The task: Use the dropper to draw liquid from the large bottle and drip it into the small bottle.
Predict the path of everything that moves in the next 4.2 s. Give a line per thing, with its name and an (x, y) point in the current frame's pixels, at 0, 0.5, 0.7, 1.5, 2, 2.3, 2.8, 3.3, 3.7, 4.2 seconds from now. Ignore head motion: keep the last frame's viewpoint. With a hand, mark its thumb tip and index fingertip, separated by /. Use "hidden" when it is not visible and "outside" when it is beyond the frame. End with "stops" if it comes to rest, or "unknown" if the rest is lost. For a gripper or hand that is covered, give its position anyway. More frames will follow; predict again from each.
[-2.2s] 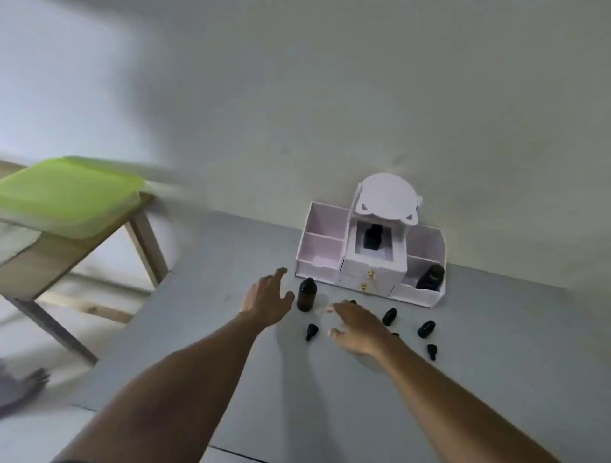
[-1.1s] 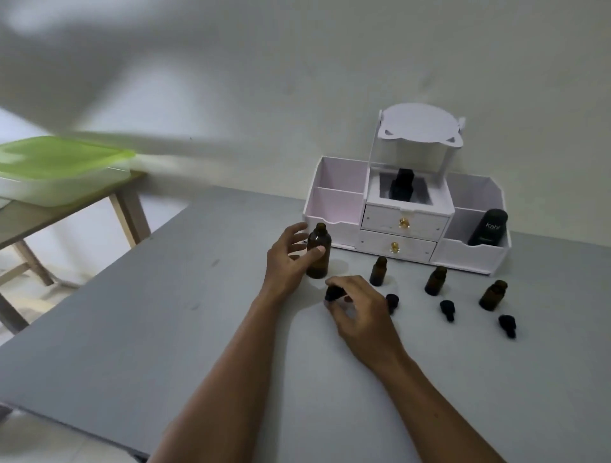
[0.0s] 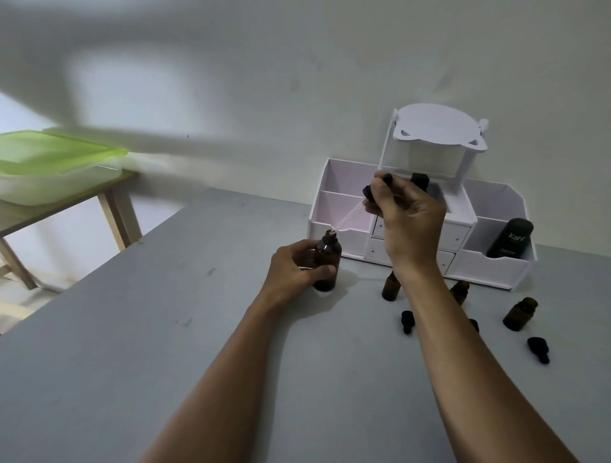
large glass dropper with black cap: (370, 193) (339, 207) (330, 237) (332, 218) (453, 148) (456, 204) (436, 223) (427, 230) (426, 225) (417, 169)
left hand: (330, 271)/(329, 246) (327, 270)/(326, 248) (327, 269)/(325, 247) (328, 271)/(324, 247) (395, 268)/(386, 254) (405, 287)/(384, 251) (403, 291)/(396, 266) (398, 289)/(395, 266) (398, 292)/(392, 264) (336, 239)/(323, 226)
right hand: (378, 183)/(377, 176) (343, 196)/(341, 188) (331, 221)/(331, 216) (332, 206)/(333, 203) (456, 131)/(458, 121) (450, 189)/(452, 184) (433, 210)/(434, 204) (426, 216)/(427, 212) (427, 212)/(426, 205) (421, 155)/(423, 152)

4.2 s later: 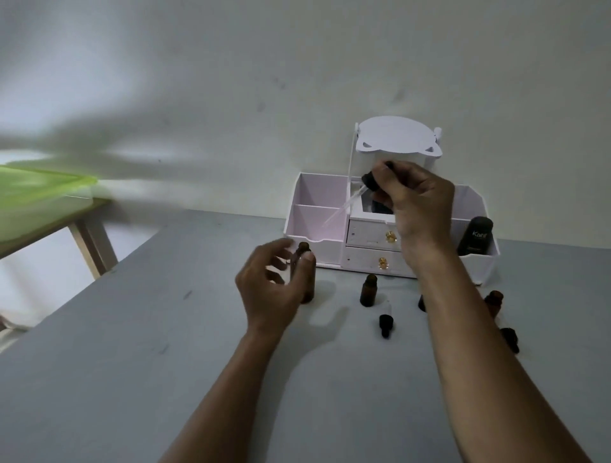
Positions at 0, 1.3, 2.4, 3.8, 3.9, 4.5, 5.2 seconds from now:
large glass dropper with black cap: (371, 180) (303, 249) (349, 178) (393, 237) (392, 238) (385, 214) (339, 205)
left hand: (306, 252)/(293, 240) (303, 281)/(297, 258) (300, 246)/(292, 238) (370, 297)/(370, 277) (370, 297)/(370, 277) (365, 296)/(355, 263) (305, 282)/(299, 255)
right hand: (376, 166)/(377, 163) (300, 233)/(300, 231) (354, 162)/(354, 153) (391, 222)/(394, 220) (389, 223)/(392, 219) (386, 200)/(386, 193) (341, 193)/(341, 188)

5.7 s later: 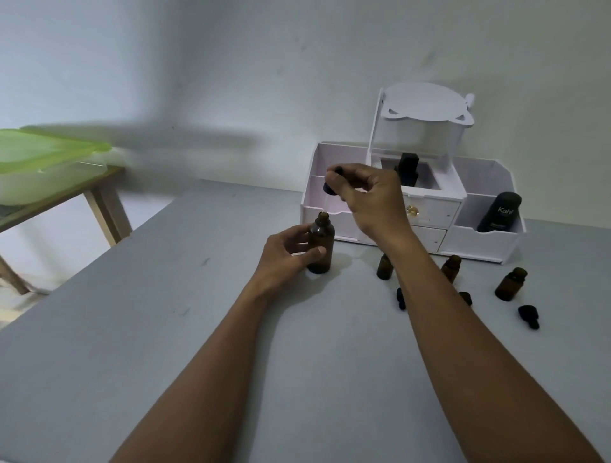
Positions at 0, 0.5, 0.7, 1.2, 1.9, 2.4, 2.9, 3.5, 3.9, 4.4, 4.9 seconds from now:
large glass dropper with black cap: (330, 187) (322, 218) (322, 217) (327, 194) (450, 170) (427, 202) (418, 209) (420, 190) (389, 156) (361, 174) (324, 218)
left hand: (322, 251)/(317, 225) (322, 249)/(317, 225) (321, 250)/(317, 226) (323, 253)/(314, 223) (393, 265)/(382, 239) (395, 268)/(383, 243) (388, 270)/(386, 251) (390, 271)/(377, 244) (322, 229)/(304, 208) (325, 253)/(318, 225) (324, 252)/(317, 226)
right hand: (328, 174)/(328, 169) (321, 202)/(322, 200) (322, 202)/(323, 201) (325, 178)/(325, 180) (453, 152)/(453, 152) (428, 187)/(428, 186) (418, 193)/(419, 192) (422, 174)/(423, 170) (396, 143)/(396, 141) (363, 160)/(365, 158) (324, 204)/(327, 196)

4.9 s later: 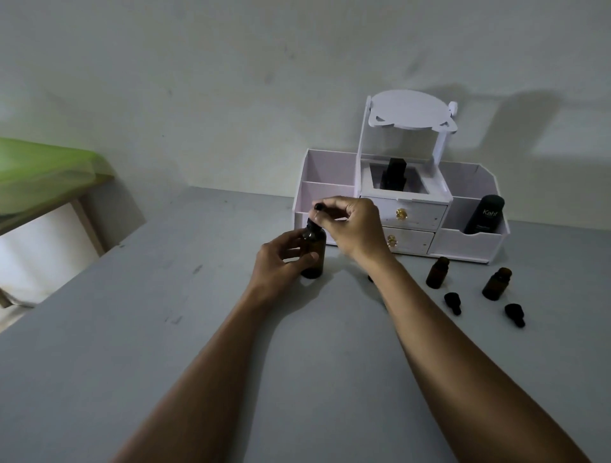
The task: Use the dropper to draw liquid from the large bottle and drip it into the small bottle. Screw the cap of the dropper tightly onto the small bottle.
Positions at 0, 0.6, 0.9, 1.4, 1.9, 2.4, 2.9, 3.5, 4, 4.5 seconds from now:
small glass dropper with black cap: (395, 299) (395, 299) (401, 297) (396, 232) (383, 253) stops
left hand: (315, 258)/(308, 233) (343, 261)/(345, 256) (372, 276)/(368, 246) (388, 275)/(378, 250) (382, 272)/(380, 253) stops
right hand: (313, 210)/(316, 203) (409, 292)/(383, 273) (396, 302)/(383, 292) (395, 227)/(399, 220) (379, 249)/(383, 231) (380, 252)/(385, 235) (382, 248)/(387, 232) (385, 250)/(388, 237) (380, 249)/(388, 243) (382, 252)/(383, 239)

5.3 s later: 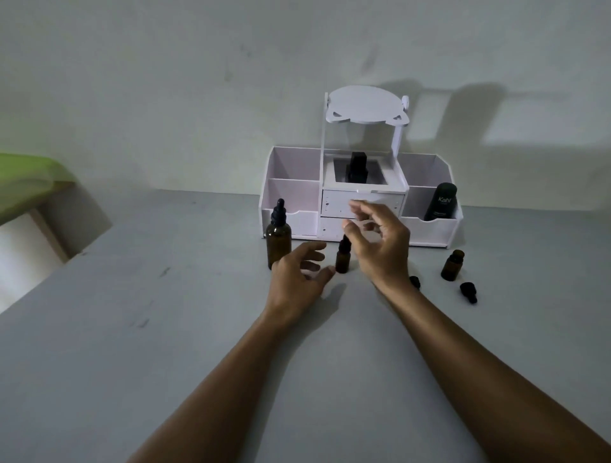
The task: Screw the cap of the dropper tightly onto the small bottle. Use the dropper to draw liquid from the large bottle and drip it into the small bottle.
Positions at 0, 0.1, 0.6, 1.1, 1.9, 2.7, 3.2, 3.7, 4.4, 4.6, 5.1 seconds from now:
large glass dropper with black cap: (279, 214) (279, 214) (277, 217) (278, 219) (335, 118) (439, 194) (431, 202) (431, 206) (423, 170) (375, 157) (315, 180)
left hand: (333, 266)/(324, 242) (315, 255)/(310, 237) (285, 250)/(268, 221) (283, 252)/(275, 228) (304, 229)/(290, 212) (409, 258)/(391, 236) (406, 262)/(400, 245) (404, 262)/(401, 247) (385, 258)/(374, 232) (305, 228)/(299, 208) (282, 255)/(278, 228)
right hand: (349, 219)/(353, 201) (341, 208)/(344, 191) (274, 204)/(279, 203) (277, 206)/(278, 203) (344, 104)/(341, 99) (441, 180)/(443, 178) (430, 191)/(430, 189) (430, 194)/(433, 193) (427, 153)/(429, 153) (380, 143)/(382, 141) (315, 169)/(319, 167)

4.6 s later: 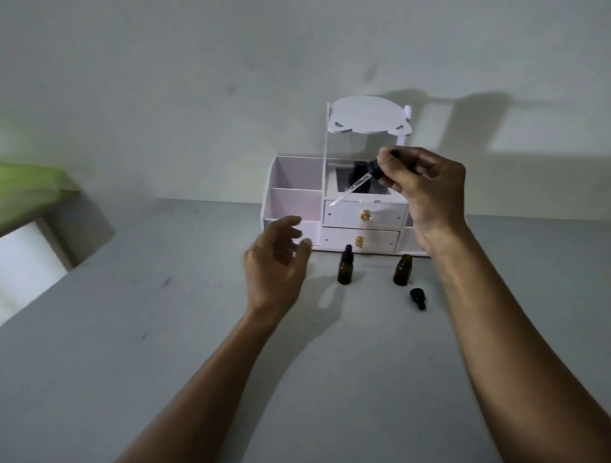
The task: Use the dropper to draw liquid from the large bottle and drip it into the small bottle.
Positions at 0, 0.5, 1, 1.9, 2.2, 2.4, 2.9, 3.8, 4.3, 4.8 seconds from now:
large glass dropper with black cap: (376, 169) (315, 191) (288, 190) (277, 230) (279, 210) (285, 179) (428, 165) (434, 212) (428, 215) (426, 216)
left hand: (305, 240)/(300, 220) (283, 267)/(279, 239) (279, 266)/(275, 239) (276, 266)/(273, 241) (279, 268)/(273, 241) (279, 251)/(257, 220) (387, 271)/(382, 250) (412, 277)/(401, 254) stops
right hand: (381, 155)/(383, 153) (316, 181)/(319, 178) (291, 181)/(290, 174) (276, 216)/(278, 213) (277, 198)/(279, 198) (281, 164)/(285, 166) (430, 149)/(428, 149) (433, 199)/(434, 198) (428, 203)/(428, 202) (424, 204)/(426, 202)

